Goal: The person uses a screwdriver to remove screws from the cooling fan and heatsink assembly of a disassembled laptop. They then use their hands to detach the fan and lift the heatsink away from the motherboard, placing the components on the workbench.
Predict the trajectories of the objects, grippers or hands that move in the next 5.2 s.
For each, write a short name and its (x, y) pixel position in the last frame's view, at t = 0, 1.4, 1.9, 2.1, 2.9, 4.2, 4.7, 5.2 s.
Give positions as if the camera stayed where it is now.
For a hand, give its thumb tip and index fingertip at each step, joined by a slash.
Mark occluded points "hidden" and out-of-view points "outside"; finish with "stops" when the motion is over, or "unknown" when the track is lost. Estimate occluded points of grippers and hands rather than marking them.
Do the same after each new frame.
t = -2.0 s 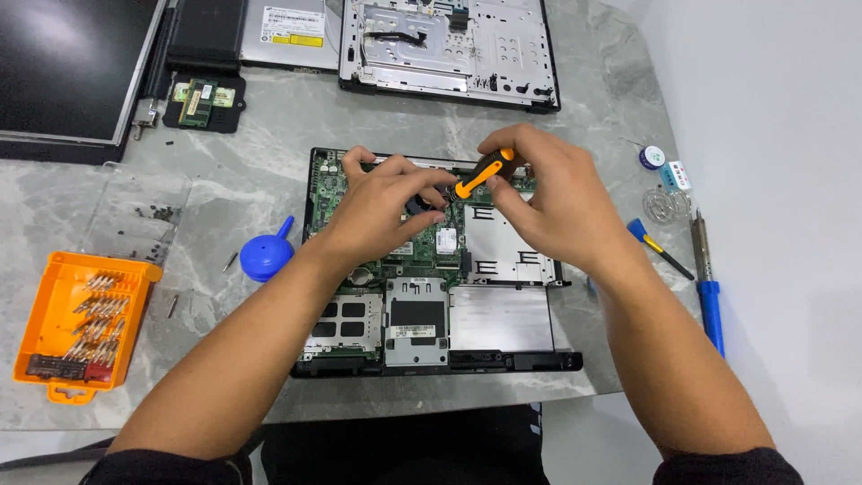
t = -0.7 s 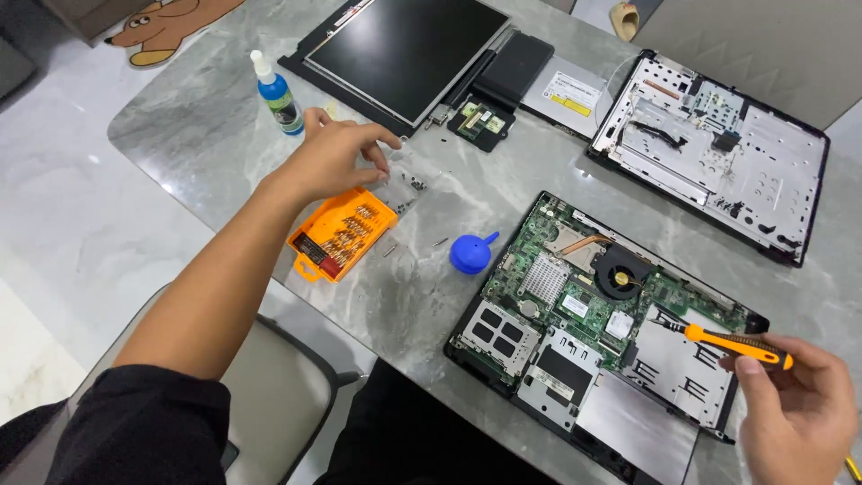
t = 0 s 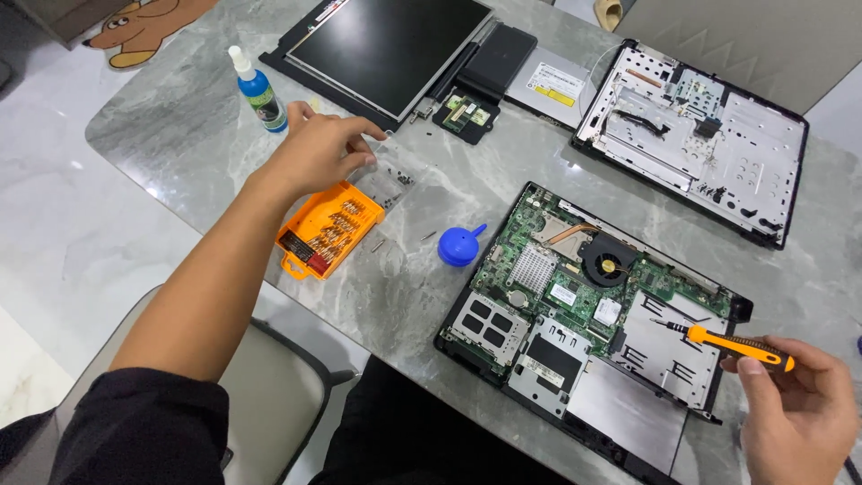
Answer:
orange and black screwdriver: (733, 346) (399, 260) (398, 259) (399, 259) (401, 260) (467, 302) (768, 311) outside
left hand: (373, 158)/(382, 144) (391, 271)/(401, 270) (390, 269)/(400, 271) (391, 271)/(398, 272) (393, 270)/(401, 273) (465, 314)/(470, 287) (601, 276)/(620, 259) (590, 284)/(607, 273)
right hand: (748, 357)/(773, 344) (401, 186)/(404, 189) (407, 185)/(411, 179) (405, 185)/(409, 183) (413, 201)/(409, 202) (525, 313)/(508, 263) (772, 312)/(797, 299) outside

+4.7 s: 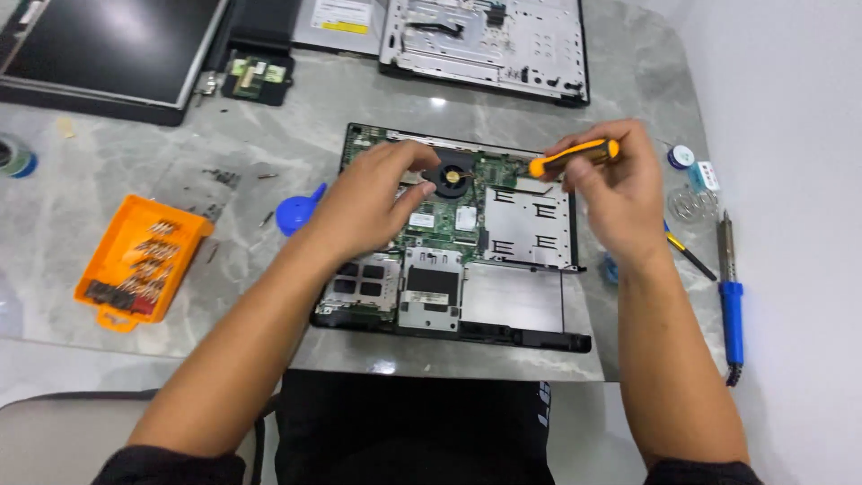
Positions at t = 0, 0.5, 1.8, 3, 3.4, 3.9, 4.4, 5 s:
orange and black screwdriver: (568, 159) (703, 156) hidden (527, 152) (545, 136) (528, 116) (520, 120) (527, 125)
left hand: (429, 189)/(437, 165) (433, 201)/(443, 184) (215, 222)/(216, 220) (455, 227)/(462, 193) (451, 227)/(456, 182) (449, 228)/(459, 192) stops
right hand: (570, 159)/(585, 139) (751, 145)/(724, 138) unknown

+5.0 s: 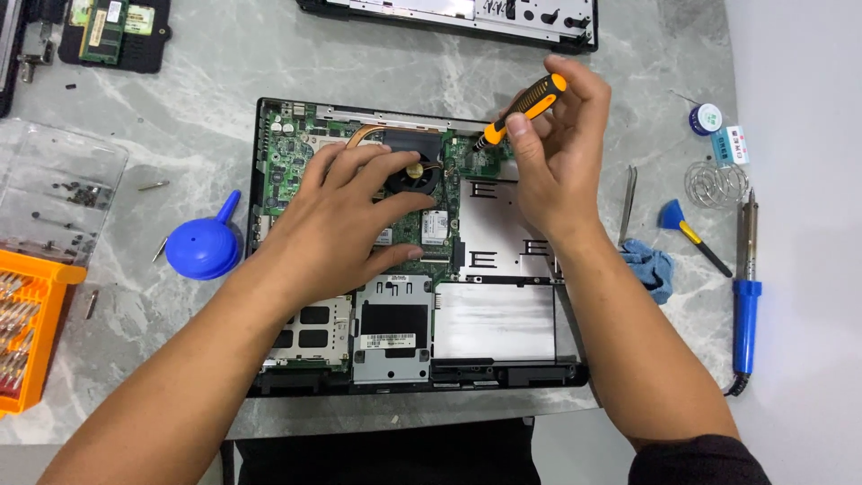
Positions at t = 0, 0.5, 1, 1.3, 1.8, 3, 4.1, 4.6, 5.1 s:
orange and black screwdriver: (520, 115) (538, 113) (472, 169) (470, 165) (476, 167) (469, 173) (476, 167) stops
left hand: (417, 252)/(428, 201) (404, 218)/(402, 150) (400, 221)/(403, 182) (399, 221)/(405, 185) (400, 223)/(404, 184) (400, 221)/(406, 187) (400, 222)/(406, 186) (401, 222)/(406, 184) (401, 222)/(404, 178)
right hand: (515, 115)/(548, 69) (531, 113)/(568, 65) (450, 165)/(452, 152) (448, 165)/(451, 163) (451, 172)/(448, 162) (451, 174)/(450, 166) (457, 173)/(454, 164) (464, 173)/(454, 155) (462, 166)/(459, 159)

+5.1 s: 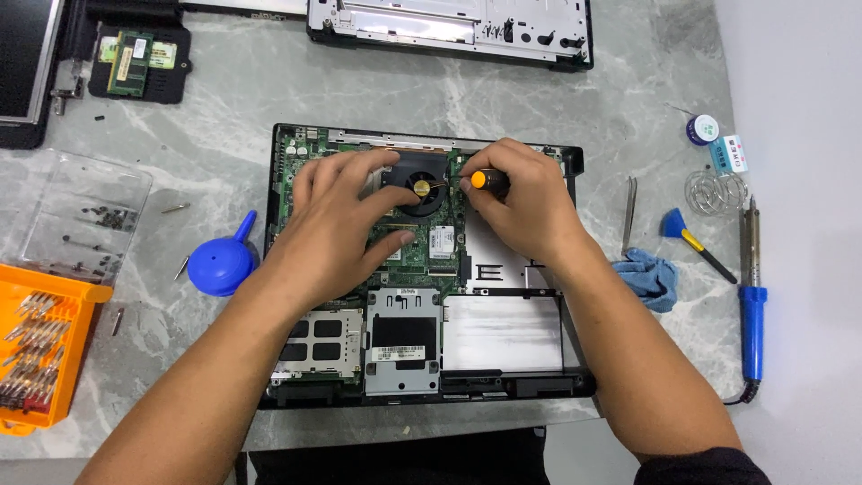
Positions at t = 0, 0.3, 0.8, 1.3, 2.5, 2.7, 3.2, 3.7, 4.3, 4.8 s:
orange and black screwdriver: (485, 179) (485, 180) (472, 184) (558, 127) (496, 128) (496, 126) (497, 123) (537, 141) (477, 150) (550, 186)
laptop base with motherboard and fan: (424, 263) (424, 263) (424, 263) (424, 263) (424, 263) (424, 263) (424, 263) (424, 263) (434, 277) (467, 320)
left hand: (411, 237)/(413, 196) (397, 220)/(372, 150) (375, 212)/(375, 173) (415, 246)/(417, 210) (418, 248)/(429, 205) (420, 246)/(428, 209) (414, 239)/(426, 208) (426, 393)/(434, 341) (423, 460)/(409, 404) (444, 470)/(404, 427)
right hand: (468, 183)/(465, 176) (455, 193)/(460, 165) (447, 208)/(451, 166) (551, 126)/(539, 80) (485, 127)/(487, 112) (483, 127)/(489, 109) (484, 121)/(492, 104) (507, 139)/(504, 118) (465, 164)/(457, 149) (524, 198)/(521, 187)

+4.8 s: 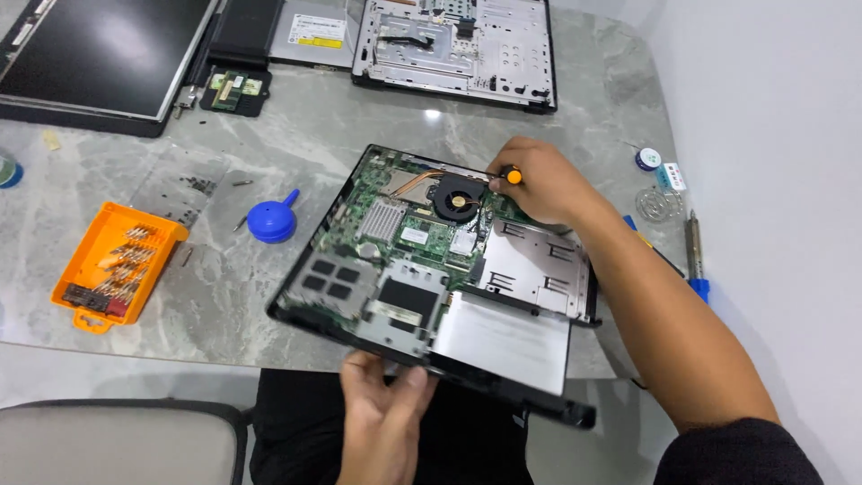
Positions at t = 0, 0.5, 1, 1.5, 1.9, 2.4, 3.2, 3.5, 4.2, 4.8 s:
orange and black screwdriver: (510, 175) (591, 222) (601, 210) (611, 174) (628, 186) (645, 208) (626, 221) (634, 224) (591, 257) (552, 270)
laptop base with motherboard and fan: (444, 272) (444, 251) (404, 216) (429, 229) (440, 232) (459, 208) (456, 193) (460, 196) (444, 214) (430, 211)
left hand: (415, 369)/(387, 342) (364, 289)/(318, 263) (305, 174)/(309, 125) (334, 181)/(350, 133) (353, 177)/(372, 137) (311, 263)/(350, 238) (373, 258)/(334, 207) (375, 262)/(337, 206) (339, 250)/(324, 198) (323, 239)/(307, 184)
right hand: (491, 183)/(490, 177) (554, 219)/(558, 216) (552, 188)/(563, 174) (579, 143)/(577, 138) (594, 161)/(590, 146) (622, 182)/(621, 173) (603, 199)/(611, 190) (613, 202)/(622, 194) (580, 244)/(594, 237) (564, 261)/(555, 252)

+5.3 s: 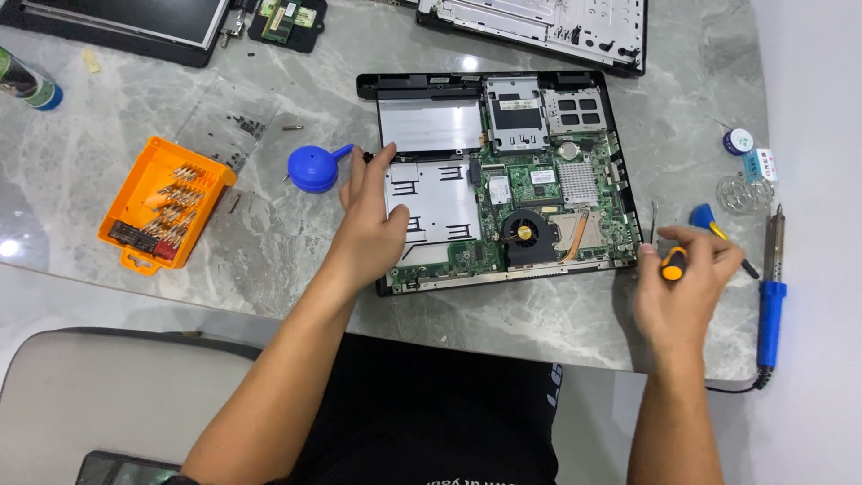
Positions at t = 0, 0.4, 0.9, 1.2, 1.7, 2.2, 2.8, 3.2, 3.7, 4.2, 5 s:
orange and black screwdriver: (675, 263) (702, 245) (711, 194) (691, 192) stops
metal tweezers: (653, 225) (653, 225) (653, 225) (653, 225) (661, 217) (539, 189) (439, 220) (436, 222) (433, 224) (433, 224) (460, 132)
left hand: (394, 210)/(391, 148) (394, 235)/(403, 182) (323, 193)/(326, 179) (332, 200)/(331, 168) (336, 205)/(335, 177) (338, 205)/(334, 179) (383, 249)/(384, 232) stops
right hand: (649, 251)/(664, 231) (687, 242)/(689, 227) (698, 206)/(693, 176) (677, 205)/(682, 169) (664, 215)/(668, 213) (544, 199)/(538, 180) (452, 222)/(451, 218) (444, 222)/(446, 219) (439, 223)/(439, 221) (441, 217)/(442, 219) (470, 141)/(465, 134)

